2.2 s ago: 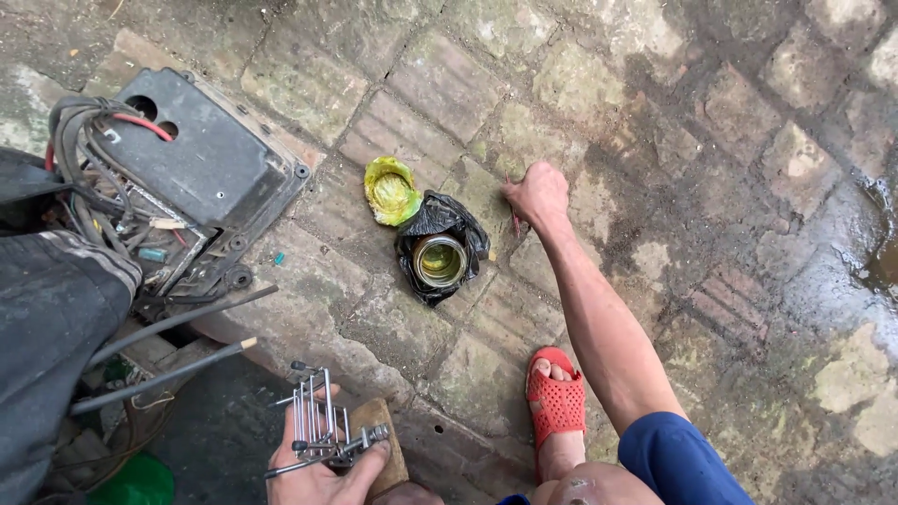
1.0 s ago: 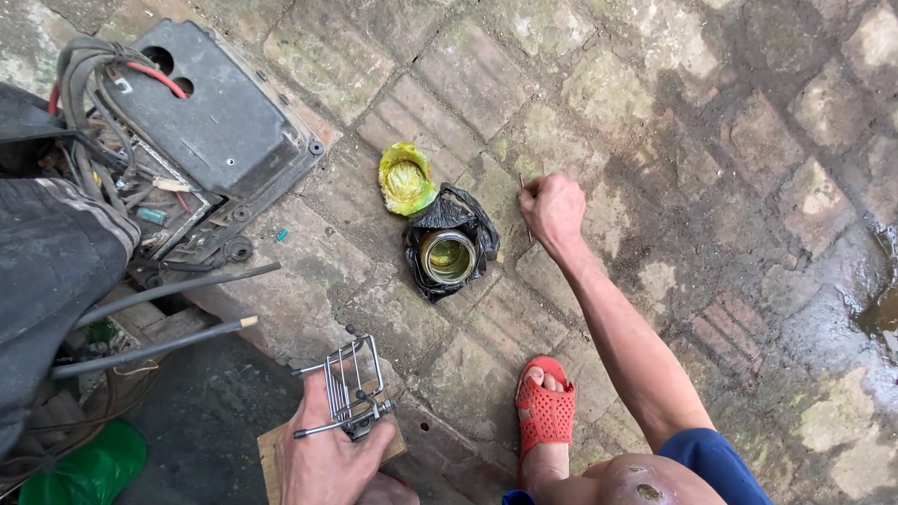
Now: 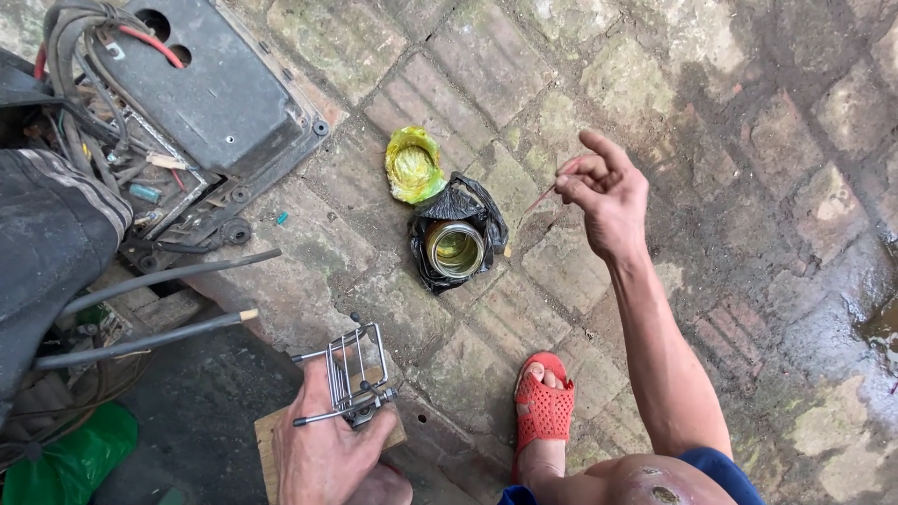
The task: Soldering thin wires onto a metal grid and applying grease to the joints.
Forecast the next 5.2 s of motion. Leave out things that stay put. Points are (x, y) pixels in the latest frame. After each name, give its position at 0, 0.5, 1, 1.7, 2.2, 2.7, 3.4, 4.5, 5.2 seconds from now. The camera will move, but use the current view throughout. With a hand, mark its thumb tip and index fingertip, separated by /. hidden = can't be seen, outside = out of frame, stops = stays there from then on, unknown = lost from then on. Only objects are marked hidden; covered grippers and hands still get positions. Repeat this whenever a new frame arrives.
metal wire grid with wooden base: (355, 384) (357, 388) (361, 381) (358, 348) (359, 351) (400, 334) (500, 329) stops
thin red stick: (544, 196) (490, 225) (512, 209) (476, 245) (512, 252) (552, 260) (612, 318) (600, 315) (596, 312)
left hand: (384, 412)/(347, 358) (385, 413)/(342, 358) (385, 408)/(344, 356) (366, 377)/(326, 333) (370, 379)/(327, 336) (416, 369)/(377, 343) (529, 373)/(473, 334) stops
right hand: (561, 180)/(581, 137) (506, 230)/(507, 226) (542, 210)/(545, 205) (487, 250)/(487, 241) (459, 247)/(461, 237) (596, 253)/(596, 249) (670, 330)/(677, 328) (652, 330)/(662, 325) (649, 321)/(653, 325)

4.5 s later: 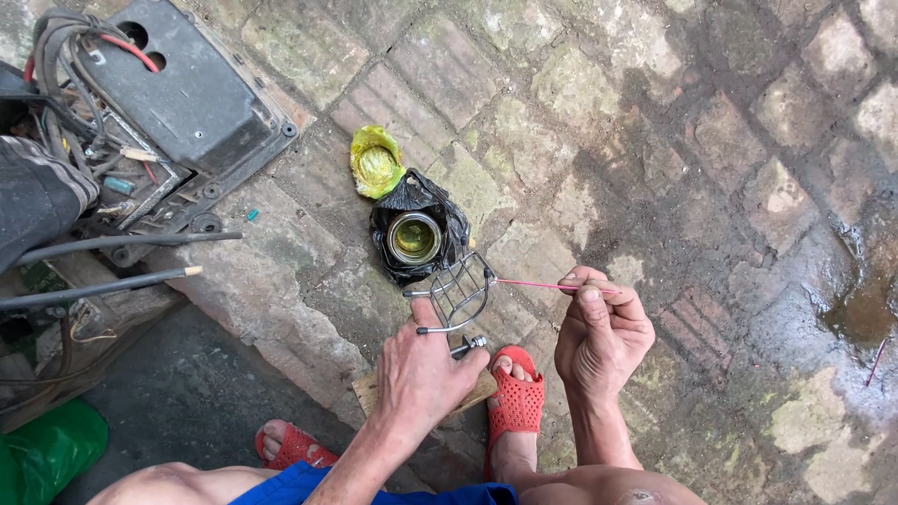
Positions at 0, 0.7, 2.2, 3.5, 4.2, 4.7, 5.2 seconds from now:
metal wire grid with wooden base: (449, 306) (448, 306) (457, 332) (460, 344) (334, 346) (343, 344) (425, 327)
thin red stick: (539, 285) (537, 283) (540, 286) (544, 298) (416, 237) (468, 257) (522, 278)
left hand: (482, 349)/(428, 319) (478, 348)/(424, 317) (454, 358)/(437, 301) (448, 353)/(438, 302) (362, 359)/(306, 332) (363, 359)/(317, 331) (420, 353)/(398, 298)
right hand: (585, 295)/(594, 289) (583, 287)/(587, 291) (571, 262)/(569, 254) (568, 268)/(568, 273) (425, 237)/(432, 231) (421, 230)/(428, 226) (563, 251)/(562, 260)

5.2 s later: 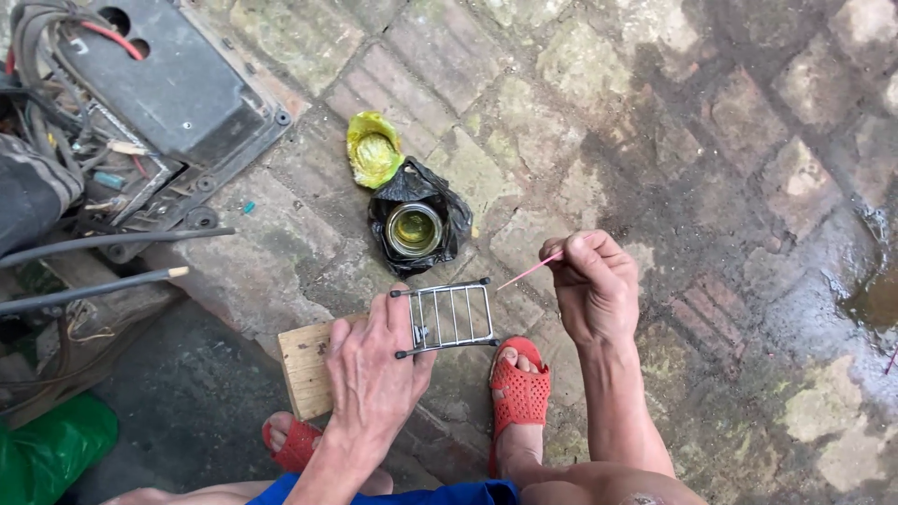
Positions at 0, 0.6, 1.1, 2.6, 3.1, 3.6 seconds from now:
metal wire grid with wooden base: (429, 321) (439, 323) (441, 323) (433, 314) (426, 315) (371, 336)
thin red stick: (529, 271) (524, 271) (525, 271) (521, 304) (512, 302) (553, 270)
left hand: (424, 347)/(400, 293) (431, 349)/(412, 289) (432, 349)/(414, 290) (427, 344)/(403, 301) (411, 346)/(400, 295) (379, 372)/(336, 339)
right hand: (572, 242)/(572, 251) (557, 245)/(558, 257) (559, 245)/(560, 255) (550, 277)/(557, 276) (540, 265)/(540, 267) (586, 251)/(589, 250)

